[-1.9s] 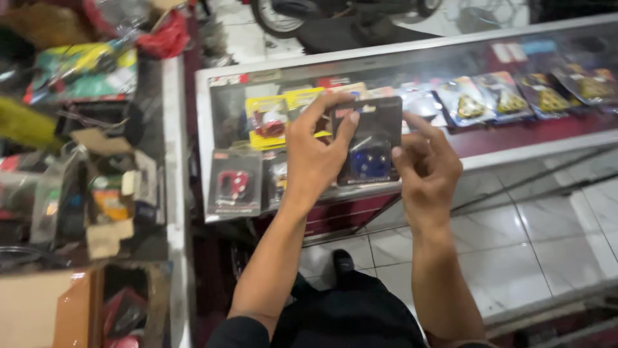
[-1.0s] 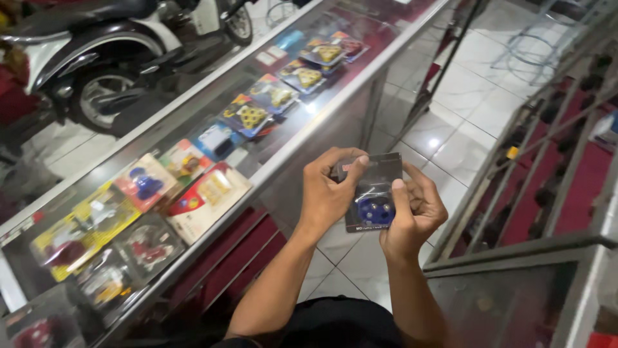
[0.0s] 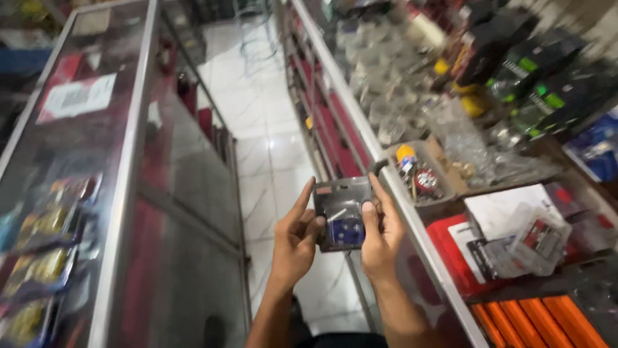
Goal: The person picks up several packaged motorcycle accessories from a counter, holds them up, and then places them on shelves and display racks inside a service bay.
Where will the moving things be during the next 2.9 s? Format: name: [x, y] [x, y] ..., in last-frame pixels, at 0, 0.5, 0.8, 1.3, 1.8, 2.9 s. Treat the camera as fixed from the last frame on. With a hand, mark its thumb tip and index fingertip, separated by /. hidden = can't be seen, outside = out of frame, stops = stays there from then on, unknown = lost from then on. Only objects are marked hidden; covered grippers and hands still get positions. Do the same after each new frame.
black blister pack with blue part: [344, 214] [298, 147] [278, 127] [296, 79] [323, 25] outside
left hand: [323, 220]/[310, 179] [281, 150]/[272, 112] [260, 126]/[265, 119] [277, 88]/[282, 90] [306, 33]/[311, 37] outside
right hand: [364, 204]/[372, 178] [319, 139]/[331, 116] [295, 115]/[302, 104] [312, 69]/[315, 68] [337, 12]/[340, 14] outside

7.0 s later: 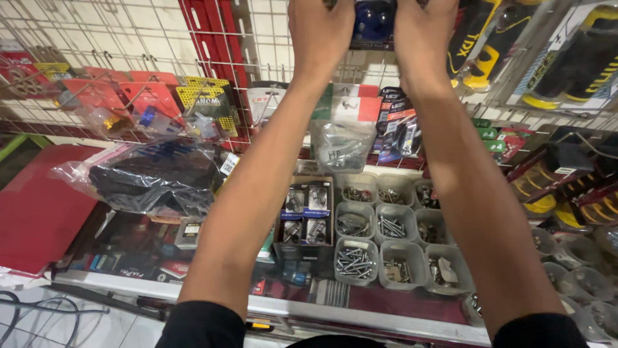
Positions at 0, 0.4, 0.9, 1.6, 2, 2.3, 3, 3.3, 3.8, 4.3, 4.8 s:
black blister pack with blue part: [373, 14] [368, 18] [368, 26] [380, 47] [380, 47] hidden hidden hidden hidden hidden hidden
left hand: outside outside/[327, 1] [336, 9]/[330, 6] [360, 82]/[346, 38] [328, 178]/[324, 139] [287, 270]/[266, 241] outside outside outside outside outside
right hand: outside outside/[404, 11] [400, 10]/[408, 19] [387, 110]/[398, 80] [359, 190]/[359, 158] [309, 278]/[298, 252] outside outside outside outside outside

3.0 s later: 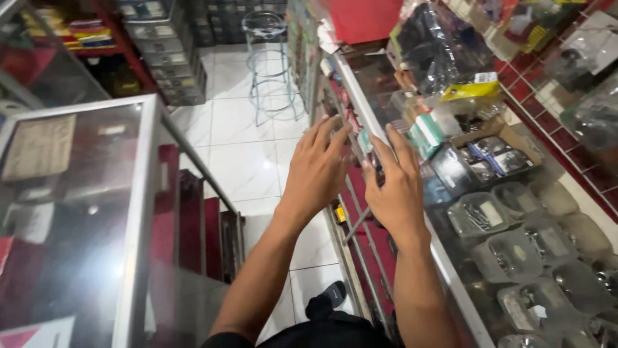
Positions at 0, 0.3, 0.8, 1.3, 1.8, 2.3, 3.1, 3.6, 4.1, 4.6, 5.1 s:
left hand: [345, 161]/[348, 128] [300, 211]/[291, 182] [242, 278]/[219, 257] outside outside outside unknown
right hand: [367, 164]/[372, 135] [315, 212]/[315, 181] [252, 281]/[241, 252] outside/[239, 346] outside outside unknown

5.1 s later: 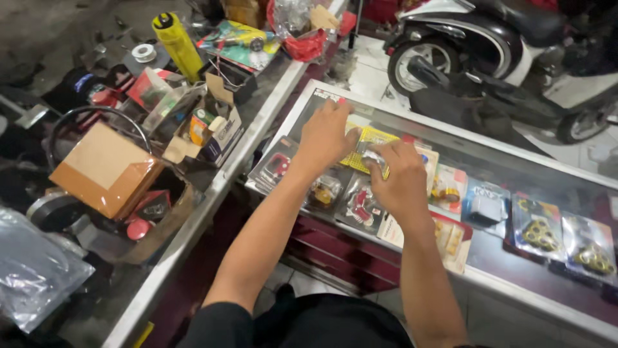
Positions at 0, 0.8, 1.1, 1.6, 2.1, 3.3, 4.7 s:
yellow Panom pack with red-capped part: [340, 139] [344, 142] [340, 132] [343, 102] [341, 132] outside outside
left hand: [357, 131]/[350, 108] [357, 130]/[332, 108] [358, 116]/[329, 93] [348, 102]/[320, 62] [325, 159]/[324, 89] outside outside
right hand: [369, 163]/[371, 146] [354, 151]/[359, 131] [349, 140]/[357, 119] [339, 130]/[353, 100] [344, 155]/[365, 124] outside outside

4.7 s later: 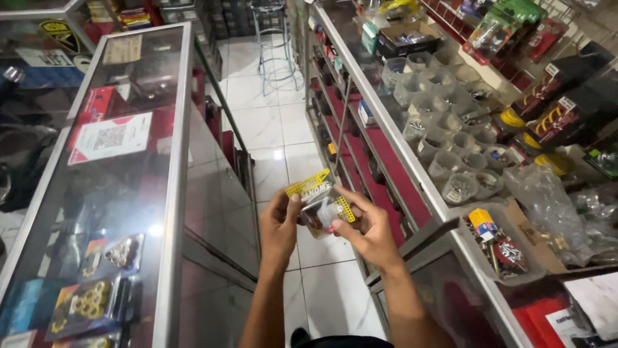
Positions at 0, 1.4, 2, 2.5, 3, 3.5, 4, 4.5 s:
yellow Panom pack with red-capped part: [321, 203] [353, 73] [323, 32] [317, 26] outside outside outside outside
left hand: [299, 197]/[301, 188] [336, 90]/[334, 66] [311, 48]/[310, 27] [302, 32]/[305, 17] outside outside outside outside
right hand: [334, 223]/[336, 187] [361, 81]/[372, 61] [323, 40]/[339, 20] [320, 23]/[338, 11] outside outside outside outside

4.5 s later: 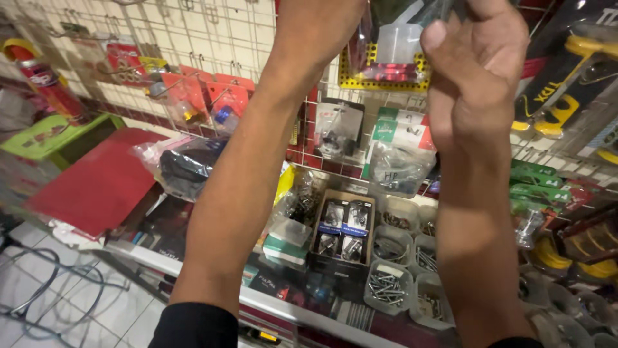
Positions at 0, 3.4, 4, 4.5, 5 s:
right hand: [431, 30]/outside [386, 67]/[384, 53] [386, 75]/[382, 67] [374, 113]/[378, 72] [352, 212]/[344, 176]

